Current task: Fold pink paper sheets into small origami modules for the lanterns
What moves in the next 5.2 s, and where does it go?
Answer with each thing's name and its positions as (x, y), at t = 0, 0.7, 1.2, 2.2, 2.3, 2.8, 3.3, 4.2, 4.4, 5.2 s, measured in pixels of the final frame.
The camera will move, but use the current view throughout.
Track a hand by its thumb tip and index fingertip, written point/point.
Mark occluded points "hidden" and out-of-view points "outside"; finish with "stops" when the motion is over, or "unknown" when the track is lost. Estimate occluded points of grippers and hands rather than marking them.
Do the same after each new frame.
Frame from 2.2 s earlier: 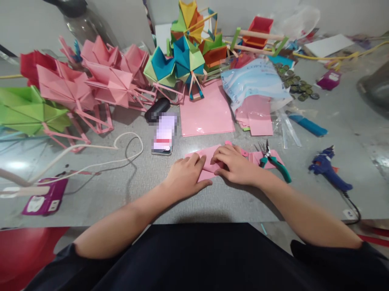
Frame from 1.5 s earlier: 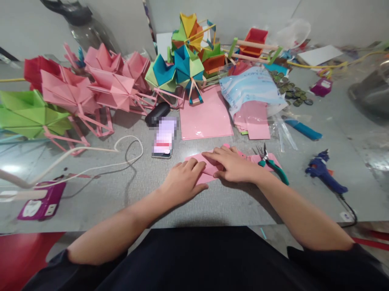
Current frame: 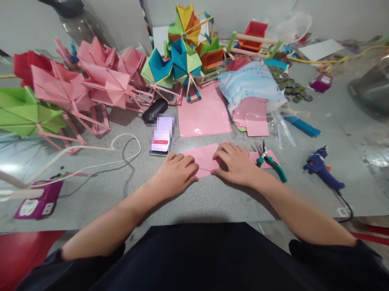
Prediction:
pink origami paper piece: (205, 160) (201, 164) (202, 160) (208, 165) (214, 165) (205, 159) (203, 161) (203, 158) (203, 158) (204, 165)
left hand: (197, 177)/(194, 172) (192, 170)/(185, 139) (192, 168)/(189, 146) (195, 170)/(196, 158) (191, 168)/(189, 148) (190, 169)/(195, 171) (193, 175)/(193, 153) (195, 179)/(200, 176) (195, 177)/(199, 177) (195, 182)/(201, 179)
right hand: (211, 169)/(214, 163) (212, 171)/(215, 169) (209, 167)/(220, 133) (227, 164)/(222, 167) (230, 170)/(224, 170) (207, 181)/(208, 178) (214, 178)/(209, 182) (213, 179)/(206, 180) (212, 178)/(207, 179) (213, 184)/(206, 188)

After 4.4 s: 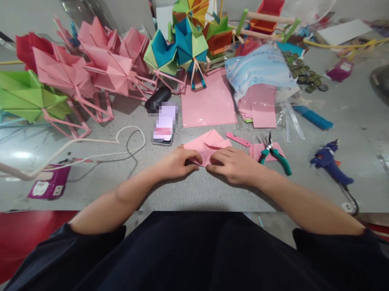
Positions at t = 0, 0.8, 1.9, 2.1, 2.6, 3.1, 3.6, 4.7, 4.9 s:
pink origami paper piece: (206, 148) (206, 155) (204, 152) (205, 153) (207, 157) (205, 157) (204, 162) (207, 161) (207, 161)
left hand: (197, 166)/(201, 166) (197, 171)/(203, 168) (197, 171)/(203, 157) (196, 170)/(202, 145) (199, 170)/(204, 147) (194, 160)/(200, 142) (189, 163)/(201, 167) (205, 164)/(199, 165) (204, 168)/(199, 165)
right hand: (214, 169)/(209, 169) (215, 174)/(207, 177) (206, 178)/(201, 162) (205, 182)/(201, 161) (204, 181)/(204, 167) (206, 180)/(209, 172) (209, 184)/(211, 177) (208, 183)/(217, 178) (207, 184)/(218, 179)

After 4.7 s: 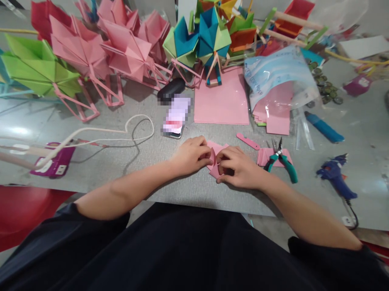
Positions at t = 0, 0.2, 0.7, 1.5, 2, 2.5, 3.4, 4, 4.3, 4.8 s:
pink origami paper piece: (215, 158) (215, 159) (214, 159) (214, 158) (214, 157) (214, 157) (218, 153) (216, 163) (217, 166) (220, 172)
left hand: (212, 161)/(206, 161) (211, 165)/(205, 161) (210, 168)/(206, 160) (201, 154)/(203, 158) (207, 162)/(208, 160) (212, 170)/(205, 162) (210, 155)/(209, 157) (218, 170)/(213, 169) (220, 169)/(216, 173) (218, 175)/(222, 172)
right hand: (213, 181)/(223, 176) (212, 181)/(224, 177) (212, 182)/(221, 177) (210, 176)/(221, 167) (213, 174)/(220, 169) (211, 177)/(224, 171) (221, 160)/(223, 156) (223, 171)/(223, 172) (232, 169)/(226, 171) (238, 173)/(230, 172)

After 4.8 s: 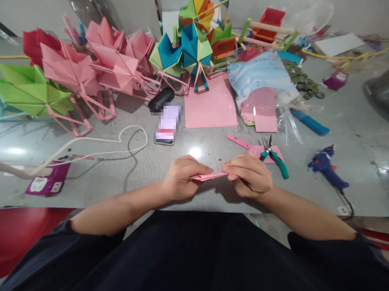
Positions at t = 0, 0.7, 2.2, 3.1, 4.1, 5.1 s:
pink origami paper piece: (211, 175) (216, 177) (212, 168) (207, 158) (206, 159) (211, 153)
left hand: (210, 177)/(214, 175) (206, 178)/(213, 177) (216, 171)/(205, 182) (206, 159)/(198, 162) (206, 158)/(200, 145) (201, 158)/(196, 149)
right hand: (228, 174)/(220, 174) (234, 172)/(225, 172) (213, 165)/(220, 174) (221, 148)/(227, 159) (210, 159)/(217, 167) (218, 157)/(218, 157)

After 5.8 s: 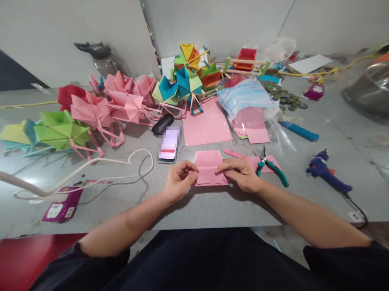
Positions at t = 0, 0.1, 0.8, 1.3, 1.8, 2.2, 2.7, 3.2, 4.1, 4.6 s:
pink origami paper piece: (210, 168) (209, 168) (212, 171) (213, 175) (208, 176) (208, 173) (208, 164) (211, 166) (209, 177) (208, 180)
left hand: (200, 174)/(196, 172) (203, 174)/(196, 164) (203, 175)/(201, 184) (208, 179)/(206, 182) (204, 176)/(198, 185) (202, 174)/(200, 181) (213, 183)/(204, 168) (201, 171)/(202, 178) (193, 173)/(200, 180) (197, 182)/(205, 188)
right hand: (222, 171)/(216, 177) (221, 172)/(215, 177) (211, 176)/(210, 169) (208, 180)/(209, 182) (214, 177)/(221, 185) (216, 173)/(222, 179) (209, 175)/(206, 171) (215, 168)/(216, 157) (223, 174)/(215, 183) (213, 175)/(210, 177)

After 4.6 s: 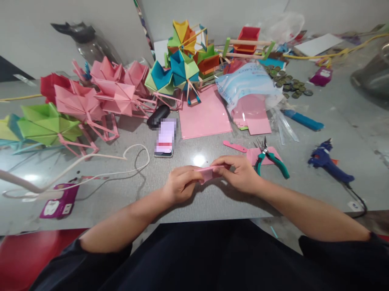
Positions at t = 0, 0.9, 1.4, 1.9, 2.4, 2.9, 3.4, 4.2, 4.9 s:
pink origami paper piece: (206, 174) (207, 174) (209, 170) (207, 174) (209, 169) (209, 165) (206, 170) (205, 177) (204, 182)
left hand: (194, 176)/(203, 182) (203, 174)/(207, 176) (199, 166)/(202, 168) (202, 172)/(206, 173) (199, 167)/(203, 165) (198, 164)/(199, 166) (204, 167)/(201, 172) (206, 175)/(207, 169) (203, 178)/(206, 179)
right hand: (211, 168)/(208, 171) (205, 175)/(207, 181) (217, 166)/(219, 172) (210, 173)/(212, 177) (218, 167)/(220, 172) (215, 165)/(215, 165) (215, 166)/(213, 155) (213, 173)/(208, 163) (215, 176)/(211, 172)

